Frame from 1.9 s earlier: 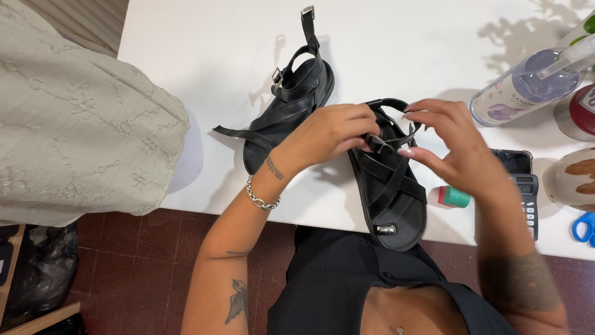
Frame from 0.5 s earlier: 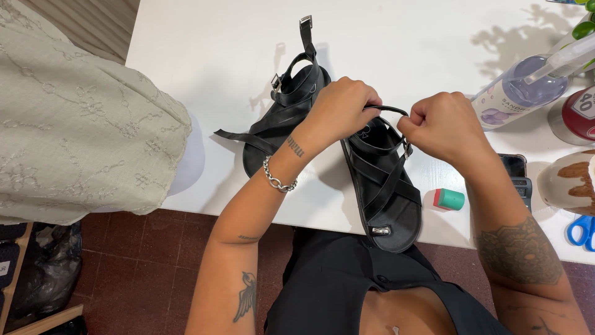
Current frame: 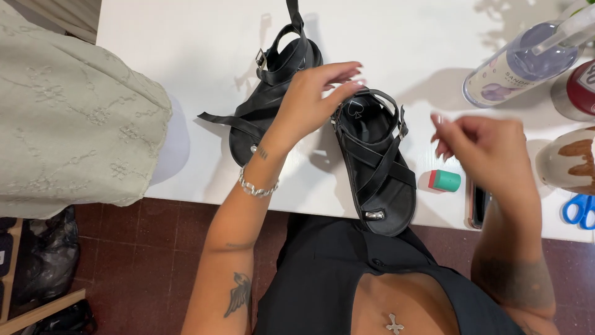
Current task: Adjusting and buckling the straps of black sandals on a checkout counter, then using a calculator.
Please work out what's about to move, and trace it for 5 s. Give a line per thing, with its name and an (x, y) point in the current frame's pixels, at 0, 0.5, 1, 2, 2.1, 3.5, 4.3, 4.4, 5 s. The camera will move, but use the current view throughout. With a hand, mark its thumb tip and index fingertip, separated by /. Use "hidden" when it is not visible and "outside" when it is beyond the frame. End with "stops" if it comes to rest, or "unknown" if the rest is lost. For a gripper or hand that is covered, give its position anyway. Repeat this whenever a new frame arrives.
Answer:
black strappy sandal: (374, 160) (376, 151) (396, 117) (390, 116) stops
black strappy sandal: (270, 98) (270, 98) (270, 98) (282, 121) (279, 121) (280, 147) stops
left hand: (361, 85)/(363, 66) (331, 133)/(342, 111) (348, 170)/(348, 146) (262, 161)/(269, 166) (266, 164)/(270, 158) (269, 132)/(264, 113) (267, 141)/(263, 119) stops
right hand: (437, 119)/(438, 152) (392, 231)/(396, 199) (377, 206)/(387, 182) (298, 173)/(310, 148) (291, 172)/(303, 155) (295, 135)/(294, 130) (289, 134)/(284, 130) (289, 132)/(284, 128) (278, 132)/(276, 131)

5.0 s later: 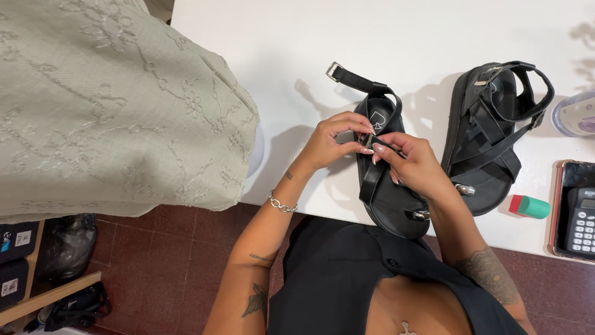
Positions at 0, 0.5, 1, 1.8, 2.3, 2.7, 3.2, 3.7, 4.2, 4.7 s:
left hand: (371, 151)/(371, 131) (367, 136)/(365, 135) (360, 136)/(357, 138) (355, 120)/(358, 129) (369, 128)/(369, 135) (375, 145)/(371, 152) (380, 147)/(370, 151) (378, 147)/(370, 150) (383, 151)/(373, 151) (381, 152)/(372, 155)
right hand: (379, 147)/(373, 144) (374, 152)/(374, 138) (363, 149)/(366, 134) (378, 149)/(383, 140) (372, 154)/(381, 133) (384, 161)/(392, 158) (396, 162)/(413, 140) (398, 165)/(411, 143) (398, 169)/(409, 145) (395, 169)/(408, 137)

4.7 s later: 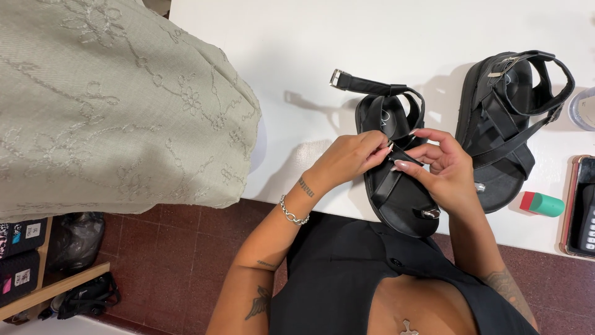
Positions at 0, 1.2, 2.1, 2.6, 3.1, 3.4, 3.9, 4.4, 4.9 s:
left hand: (387, 149)/(378, 152) (373, 139)/(366, 153) (381, 143)/(380, 145) (383, 152)/(377, 142) (381, 142)/(376, 142) (381, 144)/(377, 142) (373, 154)/(374, 140) (374, 147)/(374, 144) (363, 147)/(373, 144)
right hand: (402, 166)/(416, 133) (384, 140)/(383, 138) (418, 129)/(412, 123) (392, 165)/(397, 141) (388, 155)/(399, 138) (390, 151)/(398, 138) (372, 139)/(375, 126) (390, 140)/(385, 132) (408, 147)/(396, 120)

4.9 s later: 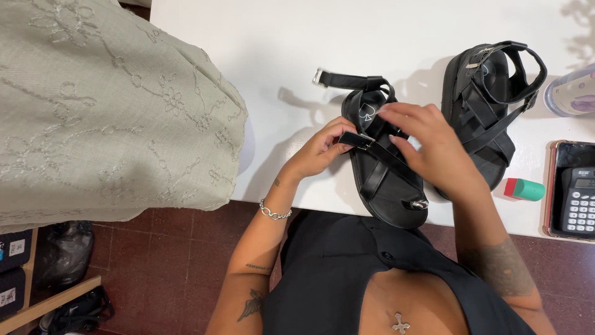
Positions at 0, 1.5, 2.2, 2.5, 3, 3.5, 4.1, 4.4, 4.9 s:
black strappy sandal: (383, 160) (389, 164) (389, 167) (390, 171) (394, 170) (390, 172) (385, 169) (384, 166) (373, 153)
left hand: (351, 142)/(360, 138) (355, 137)/(356, 138) (354, 147)/(363, 142) (353, 146)/(362, 141) (349, 139)/(361, 143) (361, 132)/(361, 140) (369, 146)/(364, 147) (372, 149)/(361, 146) (356, 144)/(352, 142)
right hand: (394, 139)/(381, 113) (384, 130)/(407, 116) (364, 153)/(365, 142) (367, 148)/(375, 151) (374, 151)/(381, 156) (378, 150)/(379, 145) (378, 147)/(376, 140) (375, 151)/(376, 144) (363, 151)/(375, 150)

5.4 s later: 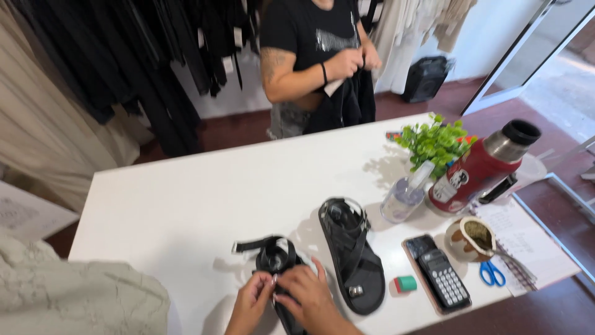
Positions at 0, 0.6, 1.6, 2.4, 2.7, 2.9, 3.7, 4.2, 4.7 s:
black strappy sandal: (284, 286) (290, 293) (282, 305) (284, 304) (286, 303) (288, 303) (288, 302) (282, 306) (283, 306)
left hand: (272, 281)/(274, 285) (268, 280)/(276, 277) (264, 286)/(270, 283) (266, 297)/(268, 279) (277, 285)/(276, 272) (276, 288)/(276, 276) (280, 288)/(275, 277) (275, 295)/(267, 279) (260, 297)/(262, 284)
right hand: (276, 294)/(277, 280) (277, 289)/(279, 284) (275, 296)/(278, 289) (273, 291)/(276, 281) (273, 291)/(277, 283) (276, 285)/(279, 284) (278, 282)/(284, 273) (272, 284)/(277, 269) (267, 297)/(268, 283)

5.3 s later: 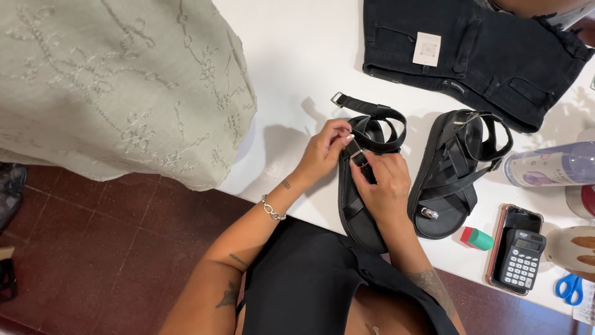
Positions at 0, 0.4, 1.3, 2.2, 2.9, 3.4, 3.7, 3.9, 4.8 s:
black strappy sandal: (367, 184) (367, 182) (387, 186) (378, 188) (382, 190) (379, 188) (374, 187) (370, 186) (369, 189)
left hand: (350, 138)/(350, 127) (329, 118)/(325, 106) (372, 113)/(366, 102) (380, 128)/(377, 123) (369, 133)/(379, 121) (369, 143)/(396, 122) (366, 143)/(394, 125) (369, 147)/(391, 122) (354, 129)/(353, 135)
right hand: (354, 161)/(366, 155) (351, 167)/(370, 154) (419, 153)/(429, 148) (450, 144)/(449, 144) (384, 161)/(388, 156) (395, 140)/(393, 136) (384, 135)/(387, 131) (382, 135)/(392, 131) (354, 136)/(364, 123)

